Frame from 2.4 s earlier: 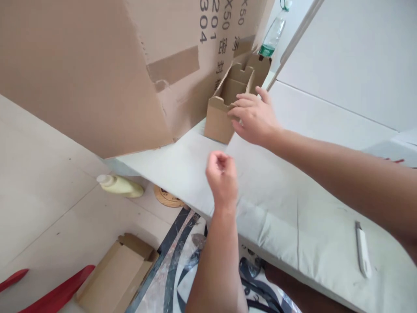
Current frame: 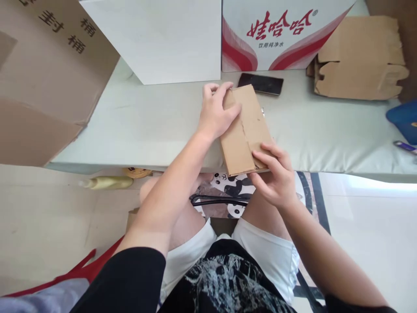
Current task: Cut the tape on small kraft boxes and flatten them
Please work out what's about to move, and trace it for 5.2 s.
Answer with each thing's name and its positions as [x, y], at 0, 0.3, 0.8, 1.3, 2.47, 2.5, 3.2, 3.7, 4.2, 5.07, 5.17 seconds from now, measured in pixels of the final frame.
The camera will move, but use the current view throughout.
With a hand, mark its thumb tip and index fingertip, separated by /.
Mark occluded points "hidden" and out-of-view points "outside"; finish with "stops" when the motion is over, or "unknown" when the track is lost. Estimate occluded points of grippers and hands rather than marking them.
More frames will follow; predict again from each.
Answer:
small kraft cardboard box: [245, 130] [246, 131] [237, 127] [237, 122] [245, 127] [246, 127] [250, 131] [248, 129] [249, 131] [238, 131] [233, 132]
white utility knife: hidden hidden hidden hidden [302, 124] [309, 123] [261, 127] [252, 140] [299, 135] [283, 129] [283, 129]
left hand: [238, 106]/[234, 87] [236, 108]/[232, 90] [198, 124]/[218, 128] [206, 136]/[207, 129] [227, 98]/[242, 90] [227, 99]/[242, 90] [228, 103]/[242, 92] [229, 104]/[242, 94] [234, 103]/[243, 92] [227, 107]/[229, 95] [220, 106]/[223, 94]
right hand: [253, 171]/[252, 153] [252, 174]/[279, 150] [246, 170]/[261, 146] [243, 164]/[233, 154] [301, 136]/[298, 114] [308, 136]/[306, 111] [277, 140]/[265, 131] [262, 162]/[250, 149] [299, 149]/[298, 136] [248, 158]/[250, 137] [239, 162]/[247, 133]

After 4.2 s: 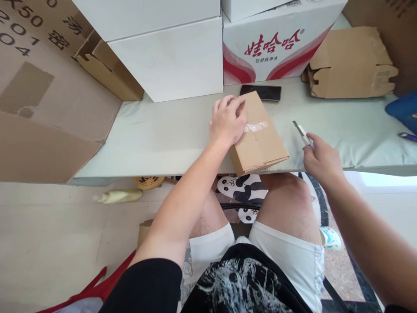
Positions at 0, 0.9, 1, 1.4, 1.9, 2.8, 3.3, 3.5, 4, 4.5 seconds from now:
small kraft cardboard box: [256, 135] [248, 135] [243, 136] [252, 140] [276, 143] [269, 146] stops
white utility knife: [304, 135] [290, 129] [290, 129] hidden hidden hidden hidden hidden hidden hidden
left hand: [241, 111]/[247, 101] [234, 115]/[236, 104] [228, 114]/[230, 104] [222, 116]/[226, 101] [242, 129]/[238, 134] [241, 132]/[234, 142] [241, 129]/[234, 140] stops
right hand: [306, 148]/[303, 136] [260, 158]/[259, 139] [252, 162]/[256, 136] [267, 147]/[275, 130] [301, 117]/[301, 125] [385, 148]/[379, 136] [348, 147]/[388, 141] [338, 150]/[378, 143] [340, 146]/[371, 145] [339, 147]/[368, 147]

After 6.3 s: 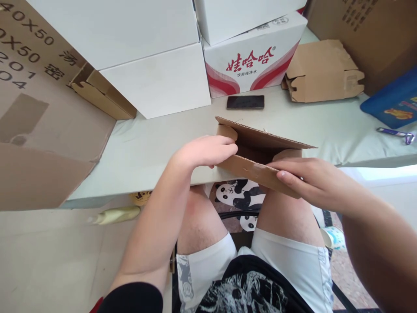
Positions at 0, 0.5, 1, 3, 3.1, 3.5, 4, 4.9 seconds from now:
small kraft cardboard box: [261, 156] [264, 154] [271, 135] [235, 198] [231, 205] [215, 206] [246, 204] [264, 225]
left hand: [233, 152]/[226, 159] [226, 142]/[221, 144] [225, 136]/[213, 137] [176, 222]/[183, 185] [168, 220]/[179, 191] [158, 213]/[174, 198] [192, 223]/[207, 197] [222, 218]/[227, 194]
right hand: [275, 171]/[262, 174] [281, 176]/[285, 180] [319, 166]/[313, 159] [285, 147]/[285, 140] [288, 147]/[286, 140] [294, 194]/[264, 181] [310, 188]/[302, 184] [312, 199]/[309, 201]

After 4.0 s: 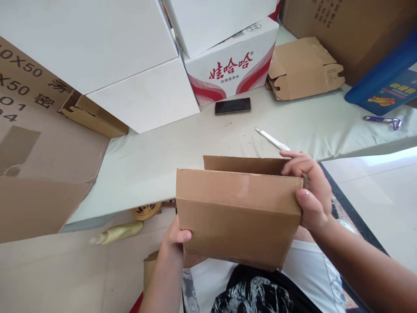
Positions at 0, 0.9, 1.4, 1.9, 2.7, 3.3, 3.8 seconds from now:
small kraft cardboard box: [240, 211] [260, 230] [258, 219] [257, 218] [357, 117] outside [305, 64]
left hand: [189, 236]/[204, 206] [219, 227]/[224, 201] [219, 219]/[211, 192] [207, 207]/[216, 198] [215, 154]/[216, 147] [222, 160]/[220, 151] [223, 161]/[221, 151]
right hand: [295, 191]/[290, 186] [298, 201]/[299, 202] [298, 181]/[307, 193] [287, 173]/[293, 157] [341, 165]/[338, 154] [319, 63]/[334, 44] [289, 128]/[289, 120]

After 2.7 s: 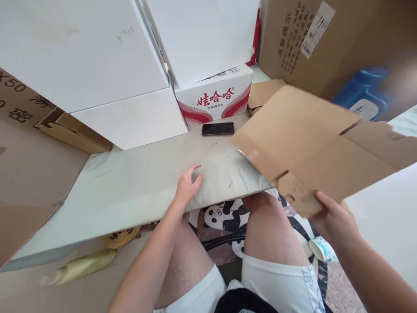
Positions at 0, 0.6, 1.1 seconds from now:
small kraft cardboard box: [316, 148] [315, 65] [276, 101]
left hand: [201, 175]/[202, 167] [208, 181]/[206, 171] [209, 181]/[207, 171]
right hand: [309, 189]/[307, 178] [285, 103]/[294, 91] [268, 152]/[268, 145]

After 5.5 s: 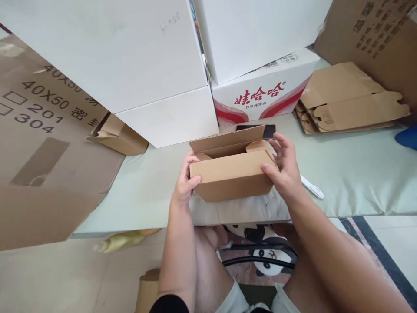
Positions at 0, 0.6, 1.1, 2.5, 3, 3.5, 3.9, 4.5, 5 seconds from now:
small kraft cardboard box: [231, 167] [230, 167] [234, 166] [227, 160] [216, 151] [219, 149] [221, 151] [224, 152] [231, 156]
white utility knife: [311, 187] [311, 187] [311, 187] [311, 187] [291, 171] [282, 163] [275, 167] [267, 162] [271, 150]
left hand: [200, 180]/[196, 160] [206, 186]/[199, 155] [213, 189]/[208, 164] unknown
right hand: [260, 163]/[270, 136] [260, 162]/[259, 141] [270, 155]/[262, 143] [260, 151]/[245, 162] [271, 170]/[265, 160] [283, 169]/[281, 158] [278, 172]/[274, 163] [264, 162]/[260, 162] [266, 155]/[262, 149]

